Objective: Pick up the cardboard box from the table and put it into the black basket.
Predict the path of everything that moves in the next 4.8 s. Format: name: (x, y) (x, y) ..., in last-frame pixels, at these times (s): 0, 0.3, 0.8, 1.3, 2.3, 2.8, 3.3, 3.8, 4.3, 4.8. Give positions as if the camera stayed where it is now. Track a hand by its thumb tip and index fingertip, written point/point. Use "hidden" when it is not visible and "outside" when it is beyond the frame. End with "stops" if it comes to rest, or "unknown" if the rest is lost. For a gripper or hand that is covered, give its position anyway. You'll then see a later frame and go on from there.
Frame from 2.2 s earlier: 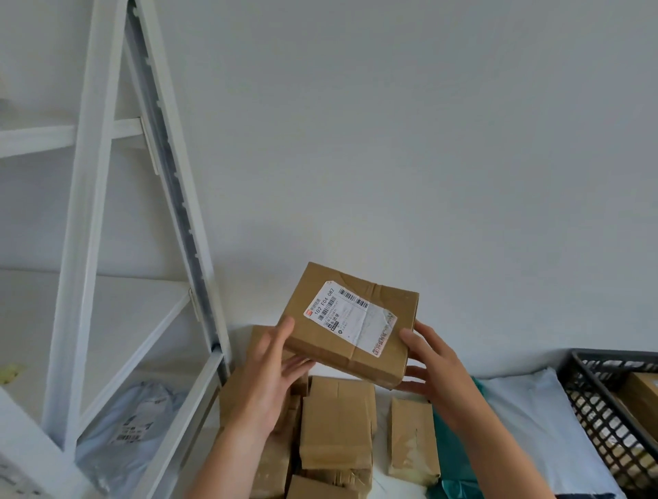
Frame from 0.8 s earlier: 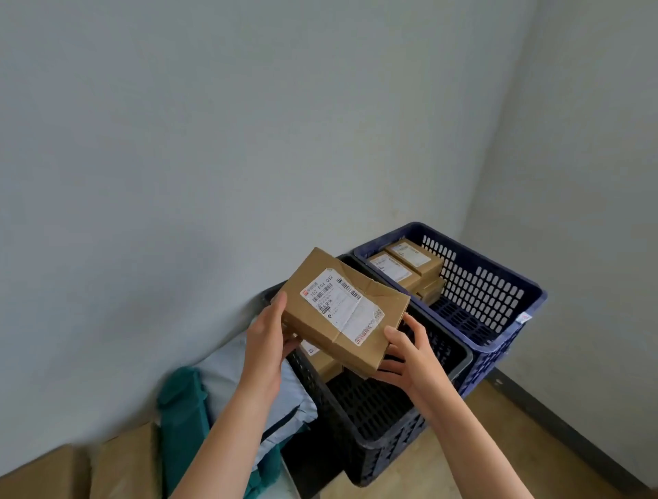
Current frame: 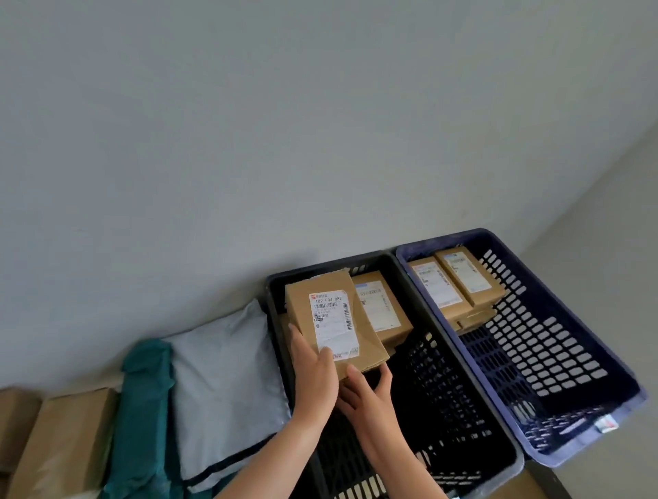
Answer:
cardboard box with red-marked label: (335, 322) (328, 324) (326, 324) (317, 328) stops
cardboard box with blue-marked label: (15, 422) (15, 422) (15, 422) (15, 422) (15, 422) (15, 422) (15, 422) (15, 422) (15, 422) outside
left hand: (321, 352)/(290, 318) (319, 348)/(287, 324) (339, 334)/(331, 311) (336, 334)/(316, 312) (383, 297)/(375, 276) (296, 353)/(287, 334) outside unknown
right hand: (343, 370)/(371, 351) (336, 359)/(363, 354) (382, 333)/(378, 327) (368, 331)/(363, 307) (454, 264)/(434, 250) (393, 282)/(375, 271) (133, 404)/(97, 405) outside outside unknown

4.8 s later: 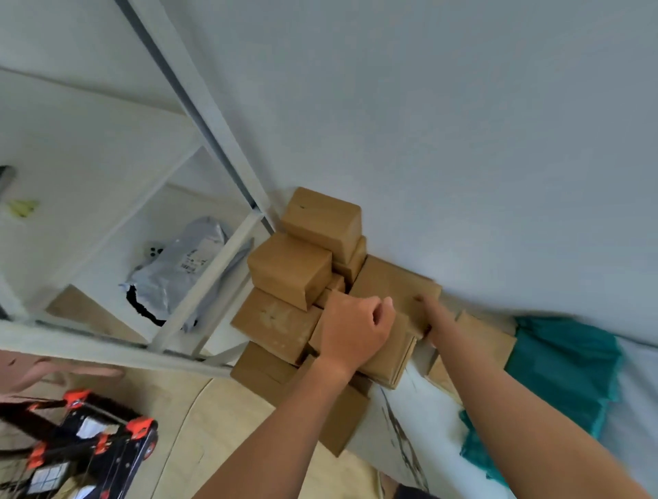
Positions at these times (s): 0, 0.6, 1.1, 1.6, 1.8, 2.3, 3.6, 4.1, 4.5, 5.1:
cardboard box with blue-marked label: (399, 292) (385, 285) (420, 258) (492, 304) (533, 346) (474, 347) (629, 433) hidden hidden outside
left hand: (386, 297)/(374, 330) (383, 296)/(374, 327) (379, 313)/(363, 337) (392, 378)/(382, 290) (410, 433)/(410, 301) (400, 331)/(433, 314) (480, 435)/(475, 320) outside/(477, 422) unknown

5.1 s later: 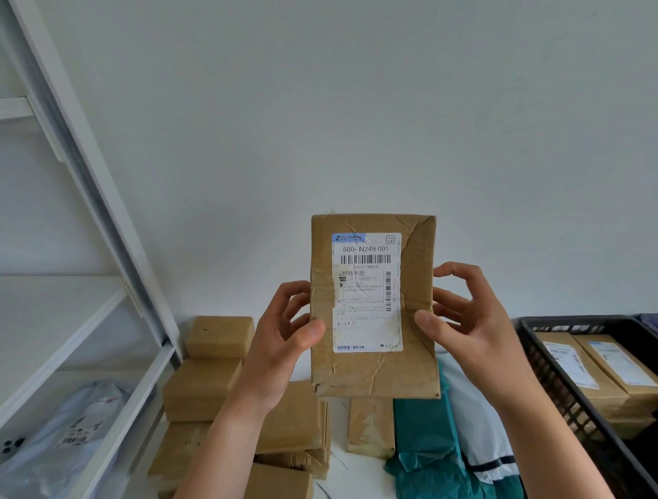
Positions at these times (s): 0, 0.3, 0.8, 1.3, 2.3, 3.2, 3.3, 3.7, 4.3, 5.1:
cardboard box with blue-marked label: (374, 306) (361, 311) (319, 314) (400, 363) outside outside outside outside outside outside
left hand: (328, 326)/(323, 294) (323, 323)/(316, 301) (316, 337)/(277, 317) (349, 354)/(353, 349) outside outside/(640, 330) (654, 309)/(624, 321) (637, 314)/(617, 321) (633, 319)/(610, 320) (647, 311)/(622, 303)
right hand: (417, 317)/(432, 280) (390, 312)/(407, 289) (381, 334)/(391, 317) (462, 389)/(467, 367) outside outside outside outside outside outside

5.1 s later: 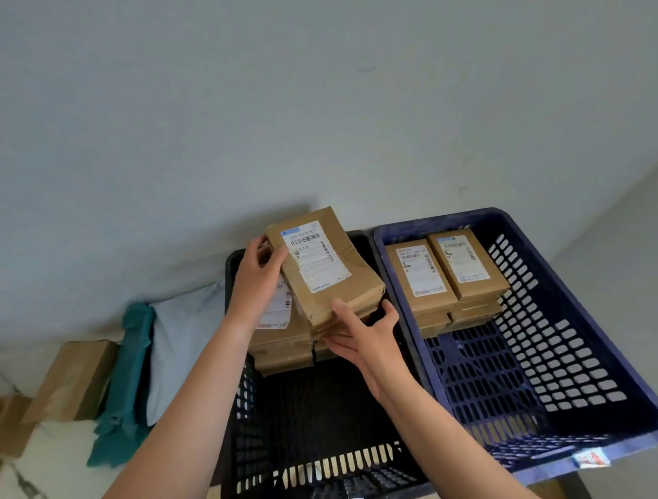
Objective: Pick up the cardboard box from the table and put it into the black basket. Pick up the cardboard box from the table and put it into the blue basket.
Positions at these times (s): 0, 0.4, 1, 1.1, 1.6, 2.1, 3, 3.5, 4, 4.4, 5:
cardboard box with blue-marked label: (323, 268) (271, 287) (273, 281) (273, 281) (274, 282) (279, 271) stops
left hand: (288, 245)/(279, 234) (239, 274)/(246, 267) (258, 258)/(254, 234) (258, 262)/(254, 238) (258, 262)/(253, 238) (218, 270)/(207, 254) (59, 378)/(71, 355) outside outside outside outside
right hand: (329, 304)/(377, 289) (273, 323)/(297, 322) (265, 284)/(281, 254) (265, 287)/(275, 258) (270, 286)/(272, 256) (324, 255)/(330, 240) (205, 282)/(195, 264) outside outside outside outside

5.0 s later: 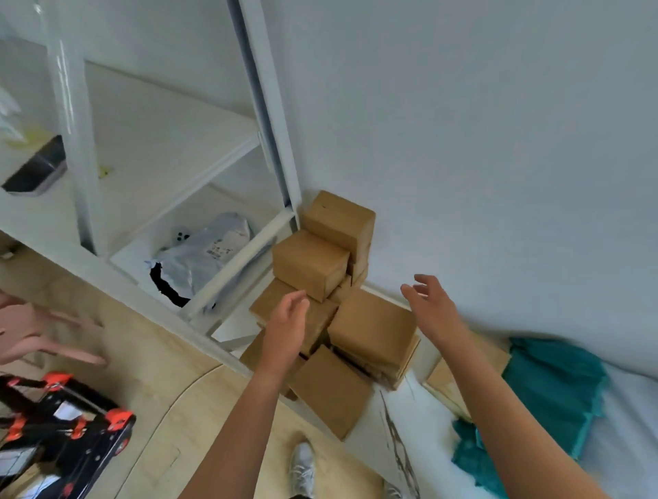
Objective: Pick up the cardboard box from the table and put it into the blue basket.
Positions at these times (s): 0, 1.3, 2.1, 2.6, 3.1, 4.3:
small plain cardboard box: (372, 327) (438, 317) (488, 374) stops
small taped cardboard box: (382, 368) (382, 368) (397, 361) (436, 390) (442, 429) (432, 416)
flat plain cardboard box: (332, 390) (332, 390) (332, 390) (332, 390) (352, 414) (398, 462)
left hand: (303, 297)/(307, 288) (393, 301)/(397, 297) (366, 372)/(362, 338) (368, 422)/(362, 350) (338, 461)/(375, 370) (364, 363)/(355, 332)
right hand: (404, 282)/(413, 275) (474, 340)/(474, 337) (409, 382)/(412, 392) (451, 421)/(457, 419) (451, 460)/(454, 466) (421, 398)/(423, 391)

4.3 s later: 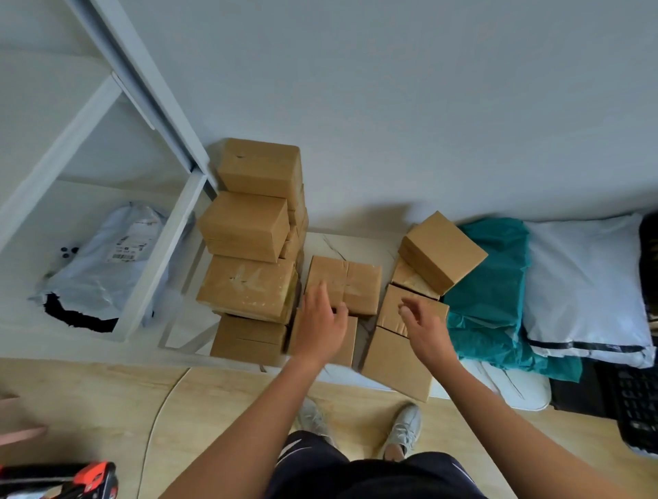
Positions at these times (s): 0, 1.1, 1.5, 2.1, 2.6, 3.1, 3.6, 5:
cardboard box with yellow-marked label: (344, 285) (427, 204) (467, 168) (486, 153) (372, 134) (470, 139) (499, 149) (537, 27)
left hand: (341, 301)/(321, 276) (347, 211)/(343, 180) (424, 164)/(366, 103) (523, 232)/(451, 123) (317, 174)/(351, 159) (355, 132)/(385, 110) (433, 165)/(435, 67) (424, 184)/(398, 52)
right hand: (403, 308)/(401, 302) (489, 216)/(502, 203) (482, 230)/(489, 191) (491, 202)/(465, 179) (399, 207)/(427, 149) (505, 175)/(514, 105) (573, 140)/(604, 76) (534, 181)/(580, 32)

